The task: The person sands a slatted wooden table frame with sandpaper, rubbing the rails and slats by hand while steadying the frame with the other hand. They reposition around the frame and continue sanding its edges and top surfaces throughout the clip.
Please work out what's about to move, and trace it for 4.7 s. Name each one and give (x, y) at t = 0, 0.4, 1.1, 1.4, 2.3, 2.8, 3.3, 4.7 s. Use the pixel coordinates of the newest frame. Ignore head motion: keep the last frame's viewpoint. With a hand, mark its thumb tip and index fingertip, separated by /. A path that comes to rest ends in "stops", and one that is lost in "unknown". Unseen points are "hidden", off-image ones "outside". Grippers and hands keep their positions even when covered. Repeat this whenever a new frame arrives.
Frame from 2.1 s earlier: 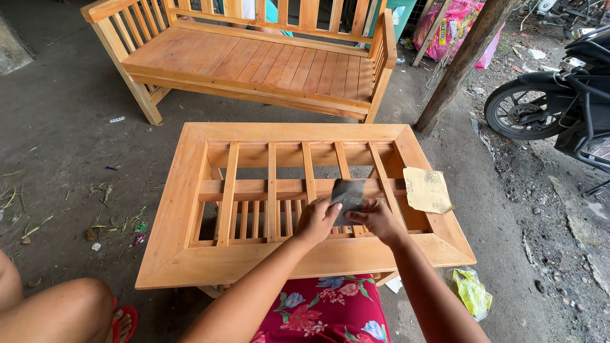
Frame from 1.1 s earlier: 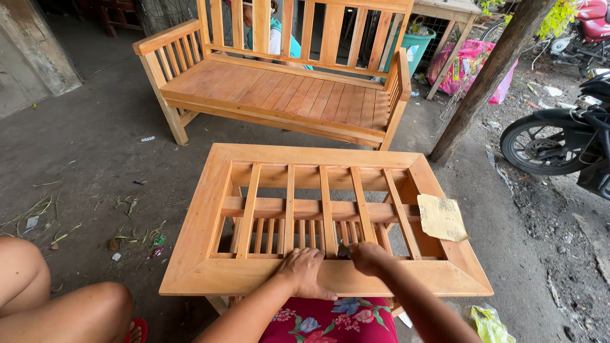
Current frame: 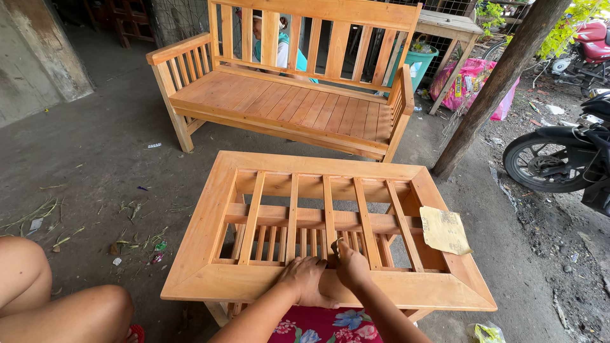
small folded gray and yellow sandpaper: (337, 248) (343, 251) (356, 252) (344, 250) (392, 247) (393, 254) (374, 261) (388, 256)
left hand: (335, 310)/(321, 268) (335, 309)/(321, 267) (334, 308)/(320, 265) (333, 307)/(320, 265) (333, 305)/(323, 263) (354, 311)/(347, 254) (368, 314)/(357, 265) (365, 314)/(355, 262)
right hand: (346, 257)/(341, 247) (355, 260)/(352, 239) (355, 262)/(353, 244) (351, 260)/(348, 243) (394, 262)/(393, 254) (389, 265)/(386, 261) (390, 273)/(383, 264) (390, 271)/(386, 257)

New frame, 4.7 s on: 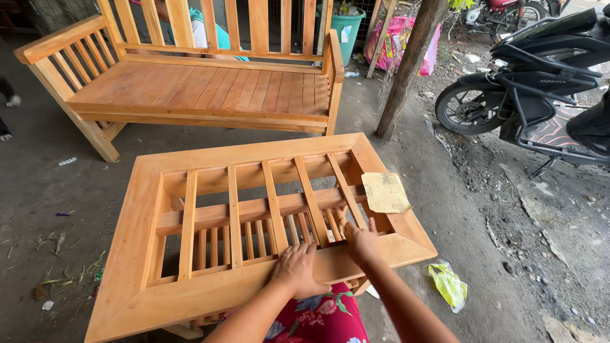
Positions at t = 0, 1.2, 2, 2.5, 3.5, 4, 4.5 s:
small folded gray and yellow sandpaper: (344, 227) (379, 222) (375, 221) (381, 225) (372, 222) (371, 219) (374, 223)
right hand: (348, 241)/(342, 228) (387, 234)/(379, 226) (378, 224)/(378, 217) (380, 226)/(380, 221) (373, 223)/(375, 218) (371, 226)/(376, 224) (371, 225)/(380, 223)

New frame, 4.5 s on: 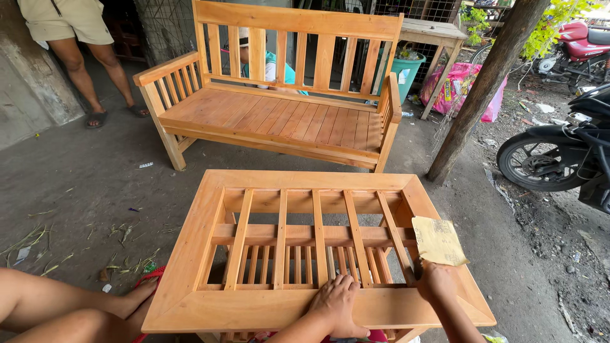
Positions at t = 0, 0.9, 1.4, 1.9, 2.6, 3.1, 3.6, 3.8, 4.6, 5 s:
small folded gray and yellow sandpaper: (418, 268) (414, 262) (417, 264) (394, 271) (390, 271) (385, 265) (376, 258) (395, 266) (339, 259) (342, 251)
left hand: (366, 335)/(353, 287) (367, 332)/(354, 285) (367, 335)/(353, 287) (368, 335)/(354, 287) (368, 335)/(354, 288) (368, 334)/(354, 287) (367, 332)/(355, 286) (356, 330)/(345, 276) (317, 329)/(302, 276) (319, 322)/(305, 275)
right hand: (415, 270)/(425, 269) (413, 269)/(423, 274) (412, 271)/(424, 272) (399, 279)/(394, 273) (383, 276)/(383, 269) (385, 274)/(383, 266) (382, 271)/(383, 265) (393, 270)/(394, 264) (350, 270)/(347, 268) (333, 264)/(339, 255)

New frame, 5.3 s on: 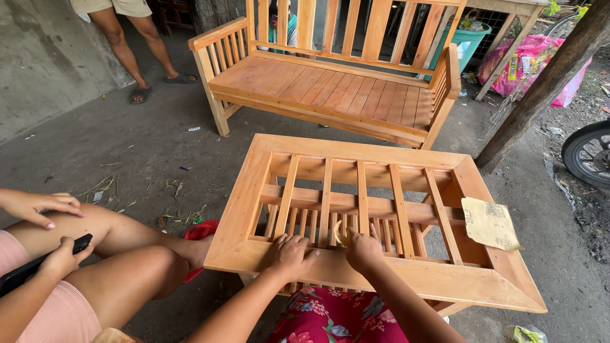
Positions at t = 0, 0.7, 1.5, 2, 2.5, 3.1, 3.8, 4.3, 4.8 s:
small folded gray and yellow sandpaper: (340, 233) (342, 228) (311, 200) (315, 231) (309, 231) (299, 227) (310, 229) (298, 225) (317, 230)
left hand: (318, 251)/(308, 241) (314, 248)/(310, 249) (299, 211)/(296, 213) (311, 240)/(303, 240) (300, 244)/(294, 248) (294, 242)/(287, 250) (302, 246)/(300, 252) (295, 244)/(294, 251) (305, 245)/(306, 252)
right hand: (348, 248)/(348, 231) (349, 244)/(348, 236) (354, 238)/(355, 236) (355, 243)/(353, 238) (356, 243)/(352, 237) (354, 245)/(352, 239) stops

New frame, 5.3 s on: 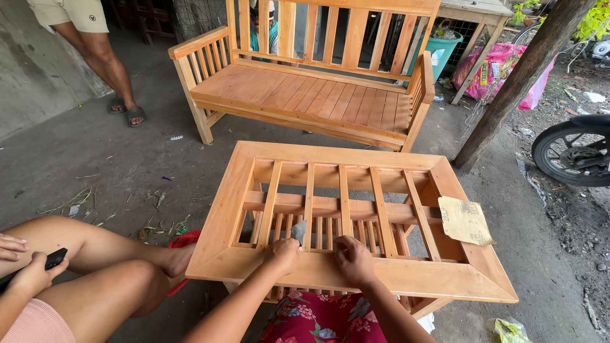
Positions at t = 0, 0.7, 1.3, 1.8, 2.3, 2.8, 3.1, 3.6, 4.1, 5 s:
small folded gray and yellow sandpaper: (298, 232) (377, 249) (346, 256) (395, 237) (433, 239) (344, 253) (317, 274) (308, 286) (326, 270) (305, 260)
large yellow sandpaper sheet: (464, 220) (464, 220) (464, 220) (464, 220) (464, 220) (337, 220) (316, 234) (302, 241) (304, 244) (310, 241)
left hand: (296, 252)/(295, 255) (305, 269)/(299, 244) (311, 280)/(296, 244) (316, 290)/(331, 249) (319, 293)/(332, 251) (335, 270)/(319, 228) (316, 252)/(304, 220) (314, 273)/(310, 252) (308, 288)/(308, 245) (292, 249)/(303, 238)
right hand: (338, 248)/(337, 244) (386, 243)/(386, 225) (343, 268)/(340, 262) (395, 239)/(397, 234) (441, 241)/(447, 242) (353, 271)/(342, 244) (327, 285)/(315, 259) (320, 292)/(306, 271) (337, 290)/(327, 279) (312, 265)/(307, 251)

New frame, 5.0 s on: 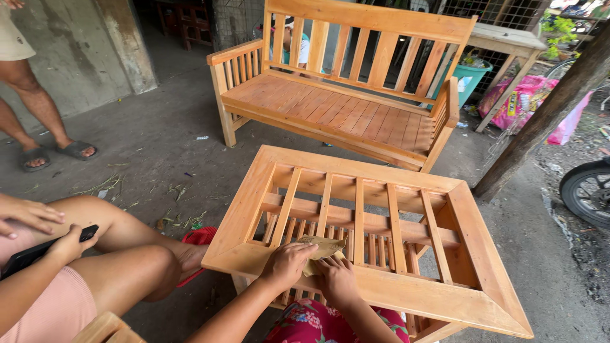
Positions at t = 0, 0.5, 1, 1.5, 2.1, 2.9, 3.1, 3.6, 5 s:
slatted wooden table frame: (358, 220) (358, 220) (358, 220) (358, 220) (358, 220) (358, 214) (360, 197) (361, 173) (363, 162)
small folded gray and yellow sandpaper: (314, 269) (308, 261) (303, 253) (306, 258) (326, 254) (363, 257) (365, 222) (371, 181) (412, 199)
large yellow sandpaper sheet: (321, 249) (303, 247) (259, 241) outside outside outside hidden hidden hidden
left hand: (303, 255)/(314, 246) (299, 264)/(313, 250) (250, 260)/(264, 233) outside/(89, 321) (322, 280)/(317, 241) (301, 272)/(317, 243) (309, 237)/(322, 213) (323, 208)/(328, 190) (321, 185)/(323, 168)
right hand: (320, 274)/(316, 260) (315, 267)/(316, 258) (313, 263)/(309, 245) (316, 268)/(312, 249) (334, 263)/(330, 242) (359, 270)/(359, 252) (366, 236)/(365, 223) (376, 196)/(371, 176) (412, 206)/(416, 189)

